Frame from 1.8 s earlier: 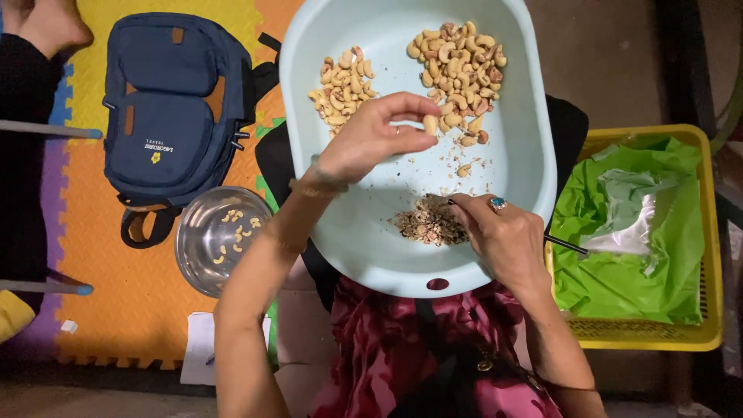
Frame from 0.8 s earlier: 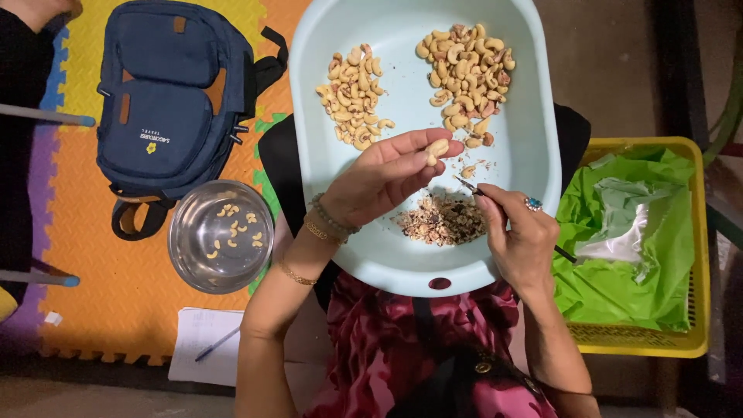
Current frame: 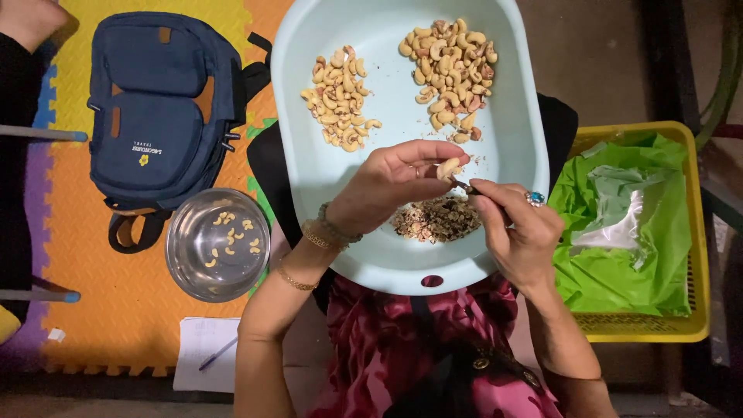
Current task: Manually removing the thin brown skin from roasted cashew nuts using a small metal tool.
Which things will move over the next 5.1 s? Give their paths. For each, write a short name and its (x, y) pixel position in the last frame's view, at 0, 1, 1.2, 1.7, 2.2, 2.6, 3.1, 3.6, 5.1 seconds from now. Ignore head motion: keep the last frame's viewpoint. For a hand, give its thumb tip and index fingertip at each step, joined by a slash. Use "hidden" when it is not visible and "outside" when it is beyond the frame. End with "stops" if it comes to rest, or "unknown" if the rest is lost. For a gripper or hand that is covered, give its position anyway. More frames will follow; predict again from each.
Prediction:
small metal knife with black handle: (471, 190) (475, 191) (475, 191) (479, 186) (486, 186) (479, 189) (485, 187) (479, 185) (491, 221)
cashew nut: (448, 168) (458, 170) (458, 168) (462, 171) (464, 172) (464, 174) (459, 166) (461, 165) hidden
left hand: (442, 186)/(459, 153) (455, 187)/(466, 152) (456, 187)/(467, 149) (459, 191)/(470, 156) (454, 191)/(476, 157) (450, 192)/(471, 162) (446, 184)/(465, 151) (450, 186)/(467, 152) (230, 226)/(194, 232)
right hand: (477, 194)/(471, 183) (485, 192)/(477, 182) (484, 194)/(479, 184) (485, 184)/(483, 172) (496, 185)/(483, 175) (489, 189)/(478, 181) (492, 191)/(490, 180) (488, 187)/(484, 175) (450, 212)/(447, 205)

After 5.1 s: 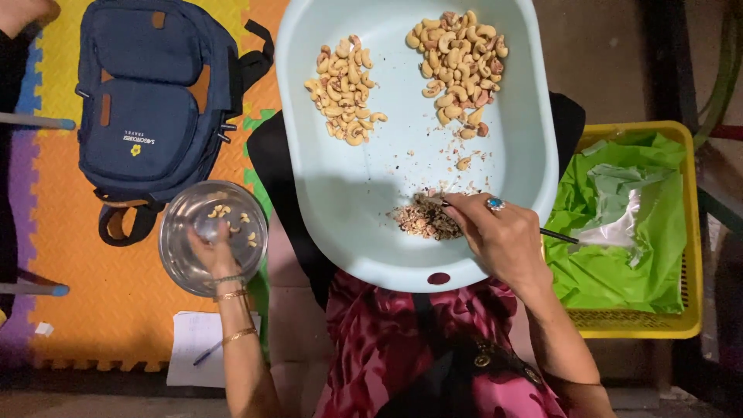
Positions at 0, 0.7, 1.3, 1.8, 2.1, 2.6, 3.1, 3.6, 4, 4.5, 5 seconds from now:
small metal knife with black handle: (493, 217) (499, 216) (498, 214) (498, 214) (485, 187) (479, 183) (483, 179) (487, 172) (484, 174) (495, 174) (496, 173)
cashew nut: hidden hidden (449, 78) (436, 136) (441, 151) (454, 159) (465, 158) stops
left hand: (226, 219)/(188, 225) (443, 93)/(452, 87) (457, 98)/(461, 72) (432, 148)/(448, 125) (430, 164)/(450, 141) (443, 169)/(460, 149) (455, 174)/(470, 148) stops
right hand: (452, 208)/(449, 201) (452, 209)/(451, 198) (454, 208)/(456, 197) (461, 203)/(457, 194) (487, 191)/(483, 180) (486, 183)/(480, 172) (490, 180)/(485, 168) (494, 175)/(493, 164) (490, 178)/(490, 167) (505, 177)/(503, 165) (504, 175)/(501, 161)

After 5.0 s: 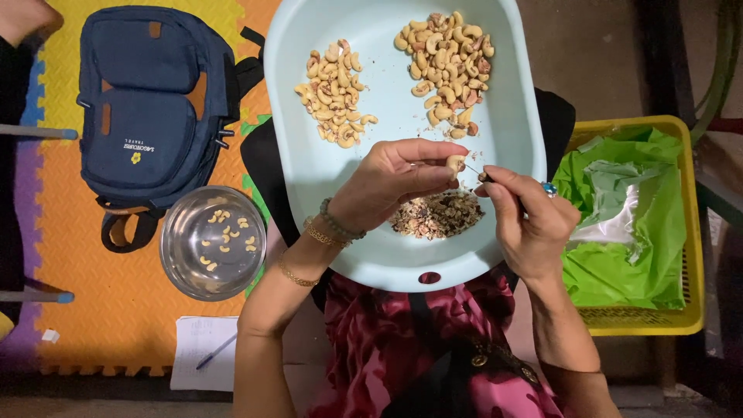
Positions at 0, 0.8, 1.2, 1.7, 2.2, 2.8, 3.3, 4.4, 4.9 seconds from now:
small metal knife with black handle: (484, 178) (486, 182) (479, 182) (477, 176) (482, 179) (481, 177) (478, 185) (485, 188) (468, 201)
cashew nut: (455, 164) (454, 162) (454, 162) (455, 164) (456, 166) (457, 164) (457, 170) (424, 158) (216, 192)
left hand: (442, 177)/(457, 155) (442, 173)/(459, 151) (444, 176)/(456, 151) (441, 176)/(455, 156) (441, 178)/(456, 159) (441, 176)/(457, 157) (443, 181)/(457, 161) (415, 167)/(429, 144) (223, 202)/(212, 184)
right hand: (492, 179)/(489, 165) (494, 183)/(486, 171) (487, 185)/(478, 174) (483, 178)/(481, 170) (491, 183)/(485, 168) (493, 183)/(486, 167) (485, 187)/(474, 178) (494, 193)/(484, 182) (475, 204)/(470, 196)

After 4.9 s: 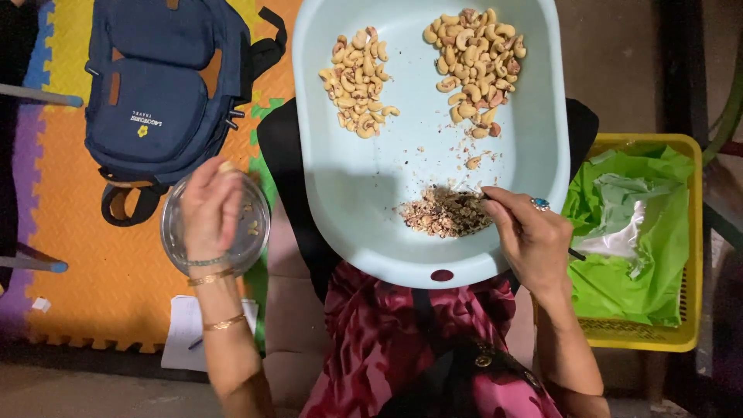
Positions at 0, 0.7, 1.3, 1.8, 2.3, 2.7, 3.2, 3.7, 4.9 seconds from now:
small metal knife with black handle: (485, 197) (480, 196) (491, 202) (492, 199) (504, 175) (499, 174) (498, 174) (511, 171) (506, 178)
cashew nut: (226, 167) (231, 206) (237, 251) stops
cashew nut: hidden hidden hidden (448, 78) (475, 145) (486, 152) (487, 153) (488, 159) (485, 166)
left hand: (231, 179)/(219, 159) (361, 85)/(364, 69) (437, 69)/(449, 46) (450, 90)/(455, 73) (471, 164)/(484, 132) (482, 174)/(495, 136) (484, 175)/(492, 139) (485, 178)/(494, 147) (469, 181)/(489, 156)
right hand: (492, 202)/(488, 192) (479, 202)/(481, 188) (478, 200)/(481, 188) (483, 201)/(485, 185) (511, 182)/(506, 165) (505, 180)/(502, 165) (506, 179)/(501, 166) (518, 176)/(516, 160) (513, 182)/(504, 170)

